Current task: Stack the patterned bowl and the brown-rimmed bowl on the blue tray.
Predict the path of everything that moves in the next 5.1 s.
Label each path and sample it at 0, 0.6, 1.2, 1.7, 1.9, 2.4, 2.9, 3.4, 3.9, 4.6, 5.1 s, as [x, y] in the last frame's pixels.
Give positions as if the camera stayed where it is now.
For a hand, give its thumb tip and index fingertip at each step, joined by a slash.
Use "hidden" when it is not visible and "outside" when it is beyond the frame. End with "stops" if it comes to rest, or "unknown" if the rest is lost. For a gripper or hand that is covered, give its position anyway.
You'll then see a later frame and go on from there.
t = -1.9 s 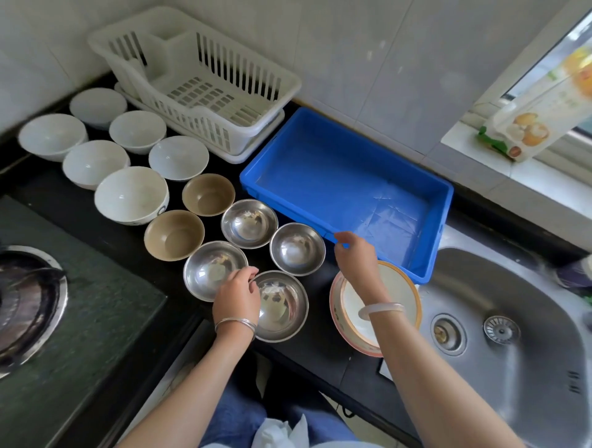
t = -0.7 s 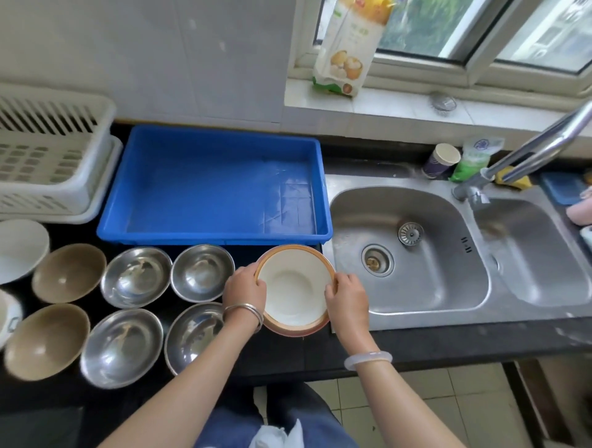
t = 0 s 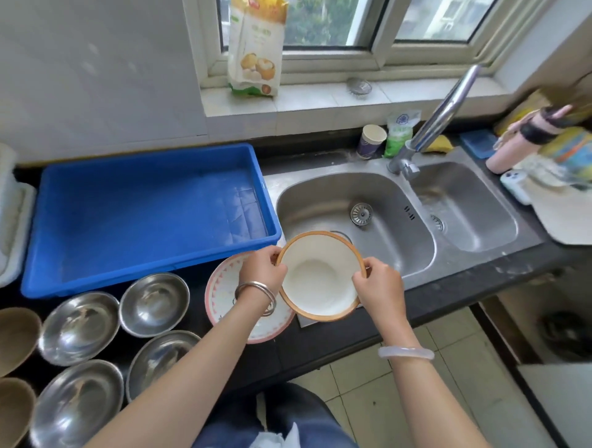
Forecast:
white bowl with orange-brown rim: [321, 276] [341, 298] [341, 297] [343, 287] stops
pink-rimmed elephant pattern bowl: [248, 297] [248, 297] [248, 297] [248, 297] [255, 297] [254, 296] [208, 251] [142, 213] [120, 227] [107, 212] [99, 199]
left hand: [281, 260]/[288, 253] [309, 281]/[311, 272] [308, 283]/[311, 268] [242, 277]/[241, 263] [219, 294]/[212, 278] [206, 307]/[210, 293] [151, 254]/[154, 258] [89, 227]/[93, 219] [76, 237]/[78, 230] [85, 240]/[88, 236] [79, 226]/[83, 223]
right hand: [362, 274]/[358, 274] [377, 299]/[371, 301] [374, 293]/[372, 285] [295, 263]/[292, 246] [278, 259]/[276, 250] [277, 260]/[271, 261] [249, 222]/[241, 220] [187, 198]/[185, 192] [164, 213]/[162, 211] [143, 213]/[147, 211] [136, 204]/[143, 200]

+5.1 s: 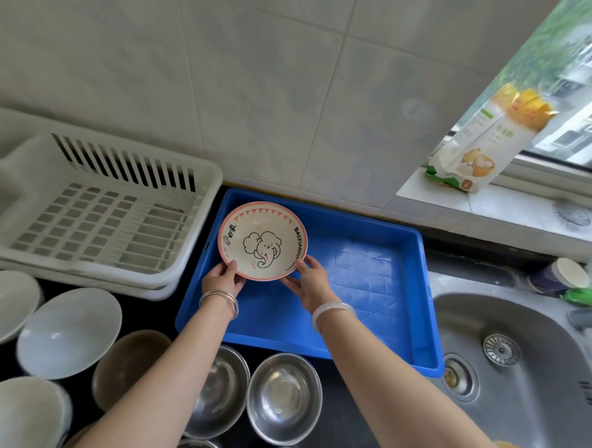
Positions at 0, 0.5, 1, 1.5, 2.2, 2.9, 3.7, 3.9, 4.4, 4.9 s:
white bowl with orange-brown rim: outside outside outside outside [449, 411] [281, 248] [264, 234] stops
left hand: [236, 263]/[237, 257] [250, 280]/[241, 262] [403, 391]/[397, 371] outside [412, 372]/[418, 384] [237, 247]/[242, 258] [230, 239]/[228, 232] [233, 244]/[228, 230] [237, 262]/[229, 251] [253, 420]/[254, 413]
right hand: [294, 261]/[296, 255] [303, 266]/[296, 262] [460, 388]/[441, 374] outside [502, 413]/[496, 432] [324, 241]/[323, 253] [302, 233]/[298, 238] [303, 234]/[294, 234] [315, 240]/[307, 233] [343, 354]/[334, 362]

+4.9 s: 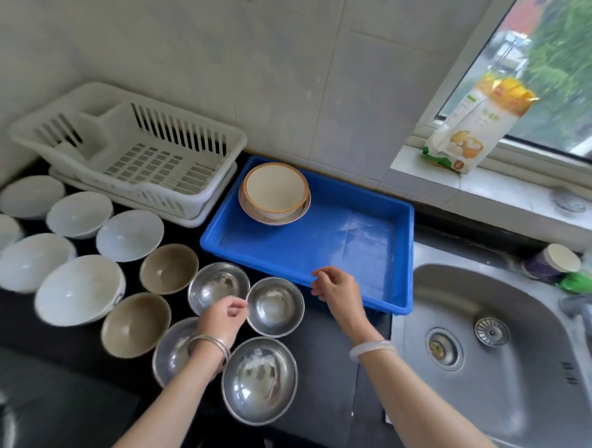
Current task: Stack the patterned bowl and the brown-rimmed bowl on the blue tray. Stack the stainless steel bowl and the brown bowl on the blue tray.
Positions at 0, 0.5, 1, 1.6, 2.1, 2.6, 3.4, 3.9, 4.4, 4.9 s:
small stainless steel bowl: [275, 307] [274, 309] [294, 307] [295, 337] [293, 333] [310, 296] [334, 235] [336, 221] [334, 207] [334, 205]
stainless steel bowl: [260, 380] [261, 380] [280, 357] [290, 330] [292, 338] [309, 302] [333, 239] [335, 225] [333, 211] [334, 210]
left hand: [246, 311]/[248, 307] [237, 345]/[253, 339] [258, 332]/[259, 324] [262, 329]/[264, 318] [265, 329]/[265, 316] [282, 284]/[285, 277] [312, 233]/[313, 230] [313, 224]/[316, 227] [314, 211]/[315, 215] [314, 215]/[315, 219]
right hand: [322, 276]/[312, 278] [302, 316]/[297, 320] [326, 314]/[317, 317] [328, 339]/[323, 342] [321, 331]/[320, 334] [343, 296]/[333, 300] [358, 245]/[353, 239] [357, 232]/[354, 228] [354, 218]/[351, 216] [360, 215]/[350, 215]

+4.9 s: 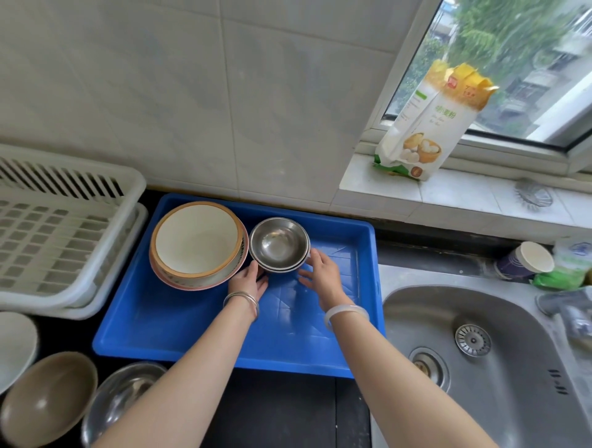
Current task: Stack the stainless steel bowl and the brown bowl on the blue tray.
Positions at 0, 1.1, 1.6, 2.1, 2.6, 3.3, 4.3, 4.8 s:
small stainless steel bowl: [123, 403] [136, 406] [159, 416] [185, 421] [184, 436] [198, 369] [283, 233] [280, 239]
stainless steel bowl: hidden outside outside [178, 447] [186, 438] [196, 378] [283, 237] [281, 243]
left hand: [256, 262]/[259, 263] outside outside [138, 439]/[142, 428] [141, 447]/[145, 426] [145, 376]/[157, 360] [261, 241]/[261, 235] [267, 255]/[249, 231]
right hand: [312, 252]/[301, 251] [164, 412]/[171, 403] [203, 416]/[187, 423] [230, 410]/[216, 418] [223, 421]/[219, 418] [236, 357]/[230, 353] [311, 235]/[301, 240] [307, 243]/[310, 233]

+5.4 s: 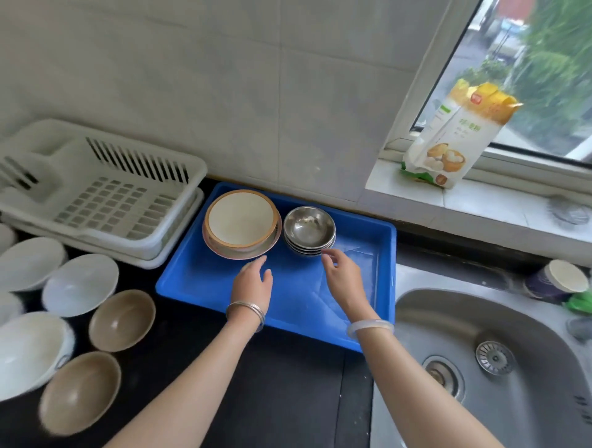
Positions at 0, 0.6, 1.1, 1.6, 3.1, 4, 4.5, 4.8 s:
brown bowl: [122, 320] [122, 320] [124, 322] [69, 394] [299, 287] [356, 257] [359, 244] [358, 244]
brown bowl: [80, 393] [80, 393] [102, 386] [102, 391] [302, 290] [355, 261] [358, 247] [357, 247]
left hand: [266, 267]/[264, 253] [84, 408]/[70, 383] [60, 422]/[52, 402] [34, 416]/[55, 405] [270, 283]/[273, 283] [339, 266]/[339, 256] [346, 258]/[345, 248] [344, 257]/[342, 249]
right hand: [327, 254]/[321, 249] [156, 334]/[167, 322] [152, 322]/[149, 315] [112, 368]/[103, 370] [321, 308]/[312, 295] [360, 278]/[367, 267] [362, 261]/[366, 253] [366, 260]/[363, 251]

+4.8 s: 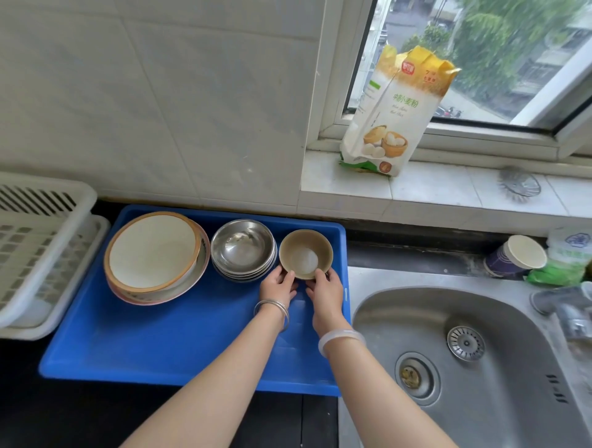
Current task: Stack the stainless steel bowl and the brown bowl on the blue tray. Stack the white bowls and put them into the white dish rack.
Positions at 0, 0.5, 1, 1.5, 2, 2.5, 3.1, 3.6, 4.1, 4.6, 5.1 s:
left hand: [292, 273]/[289, 262] [256, 292]/[258, 283] outside outside outside outside outside outside outside outside outside
right hand: [316, 273]/[312, 262] [305, 291]/[294, 291] [51, 382]/[43, 394] outside outside outside outside outside outside outside outside

